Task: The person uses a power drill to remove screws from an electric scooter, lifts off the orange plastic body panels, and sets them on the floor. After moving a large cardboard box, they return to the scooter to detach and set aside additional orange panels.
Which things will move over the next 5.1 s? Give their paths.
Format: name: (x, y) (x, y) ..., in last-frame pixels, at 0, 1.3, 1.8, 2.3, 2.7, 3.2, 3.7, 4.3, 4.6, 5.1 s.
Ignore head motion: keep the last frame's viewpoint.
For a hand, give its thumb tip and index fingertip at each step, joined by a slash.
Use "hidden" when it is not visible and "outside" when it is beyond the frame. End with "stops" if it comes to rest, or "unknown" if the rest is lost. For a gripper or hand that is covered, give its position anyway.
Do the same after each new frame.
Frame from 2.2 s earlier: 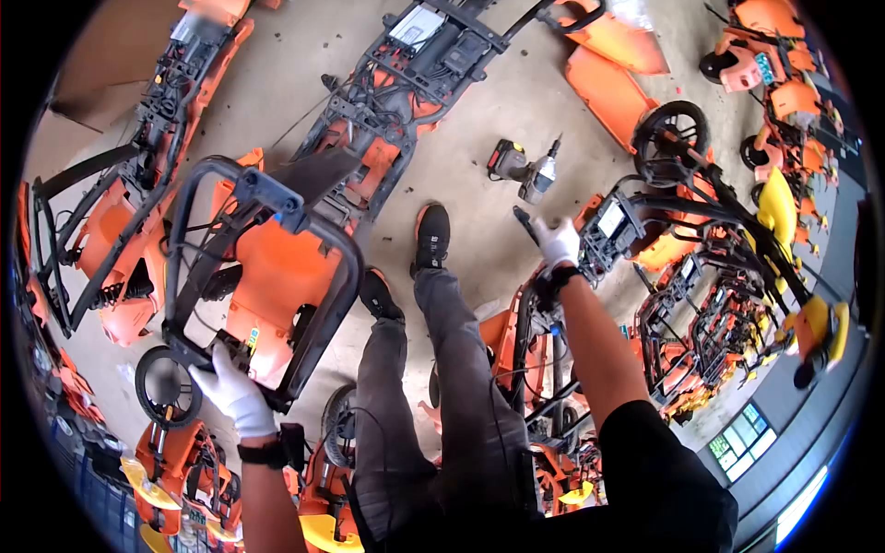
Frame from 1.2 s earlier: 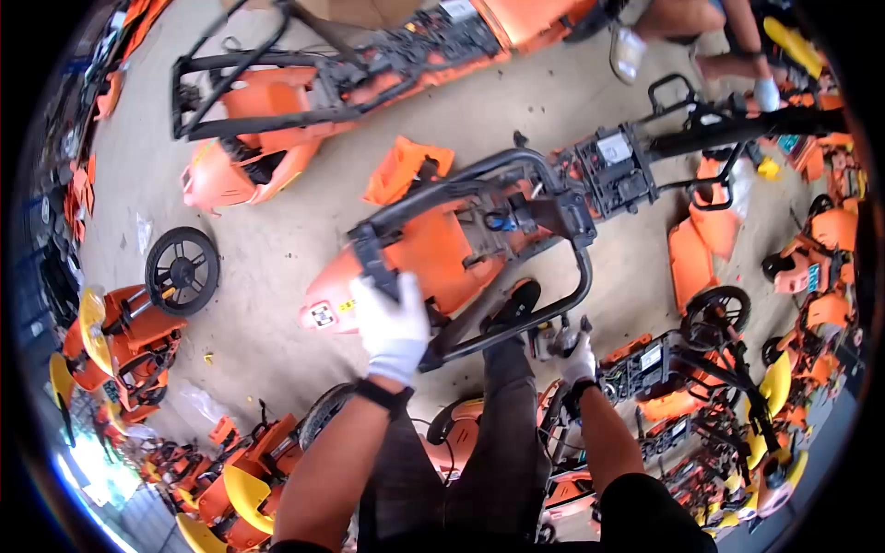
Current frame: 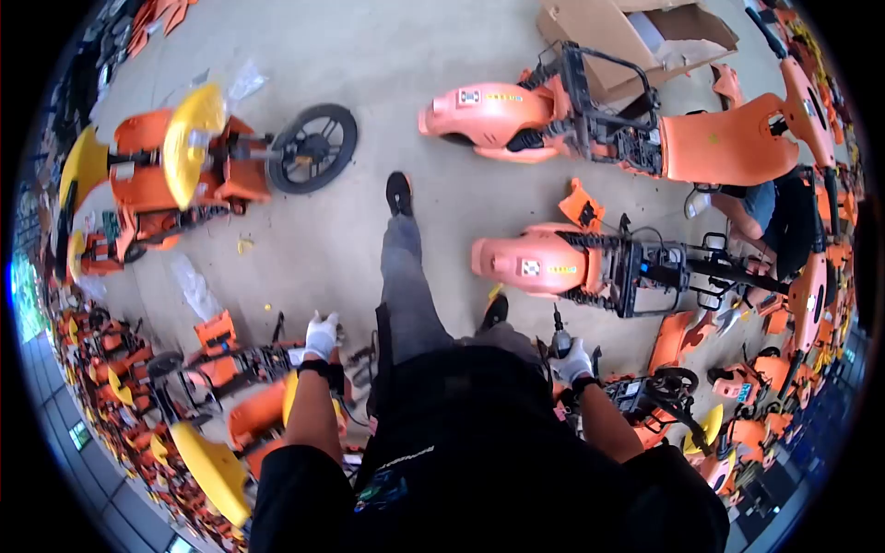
cordless power drill: (559, 344) (479, 78) outside outside outside outside outside outside outside outside
large cardboard box: (633, 44) (633, 44) (611, 36) outside outside outside outside outside hidden outside
left hand: (333, 307)/(333, 312) outside outside outside outside unknown
right hand: (551, 358)/(571, 343) (450, 86)/(476, 105) outside outside outside outside outside outside outside outside

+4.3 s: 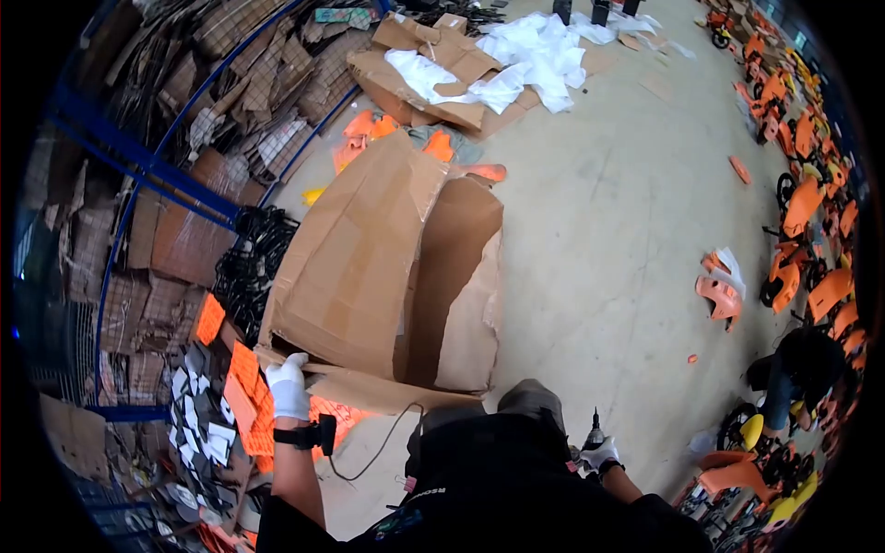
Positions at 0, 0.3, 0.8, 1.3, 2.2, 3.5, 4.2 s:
cordless power drill: (593, 441) (586, 433) (593, 409) (578, 344) (559, 329) (686, 519) (698, 501)
large cardboard box: (390, 274) (403, 240) (504, 186) (534, 131) (467, 54) stops
left hand: (300, 350)/(299, 349) (269, 264)/(270, 261) (448, 43)/(441, 37) outside (600, 234)/(610, 240) (673, 511)/(676, 510) (695, 459)/(695, 452)
right hand: (581, 452)/(606, 438) (573, 442)/(594, 434) (581, 412)/(604, 414) (566, 339)/(593, 356) (556, 332)/(563, 366) (699, 503)/(695, 509) (704, 498)/(700, 500)

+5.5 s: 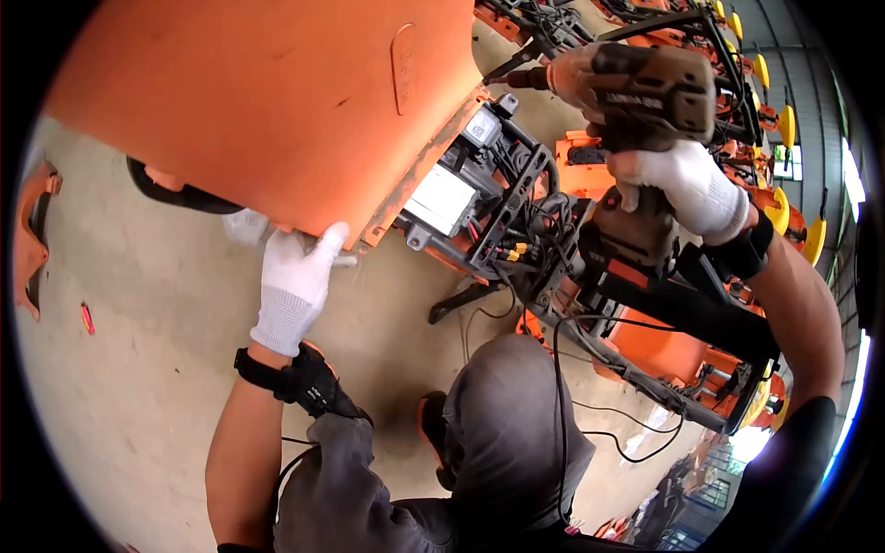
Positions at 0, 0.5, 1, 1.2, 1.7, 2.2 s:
cordless power drill: (640, 135) (374, 351) (214, 463) (222, 466) (245, 463) (243, 461)
left hand: (341, 219)/(331, 203) (187, 376)/(204, 346) (156, 463)/(166, 442) (171, 465)/(181, 452) (195, 471)/(201, 464) (180, 459)/(197, 458)
right hand: (621, 161)/(599, 138) (386, 384)/(306, 401) (224, 442)/(185, 435) (233, 436)/(207, 434) (344, 274)/(353, 259) (378, 214)/(350, 216)

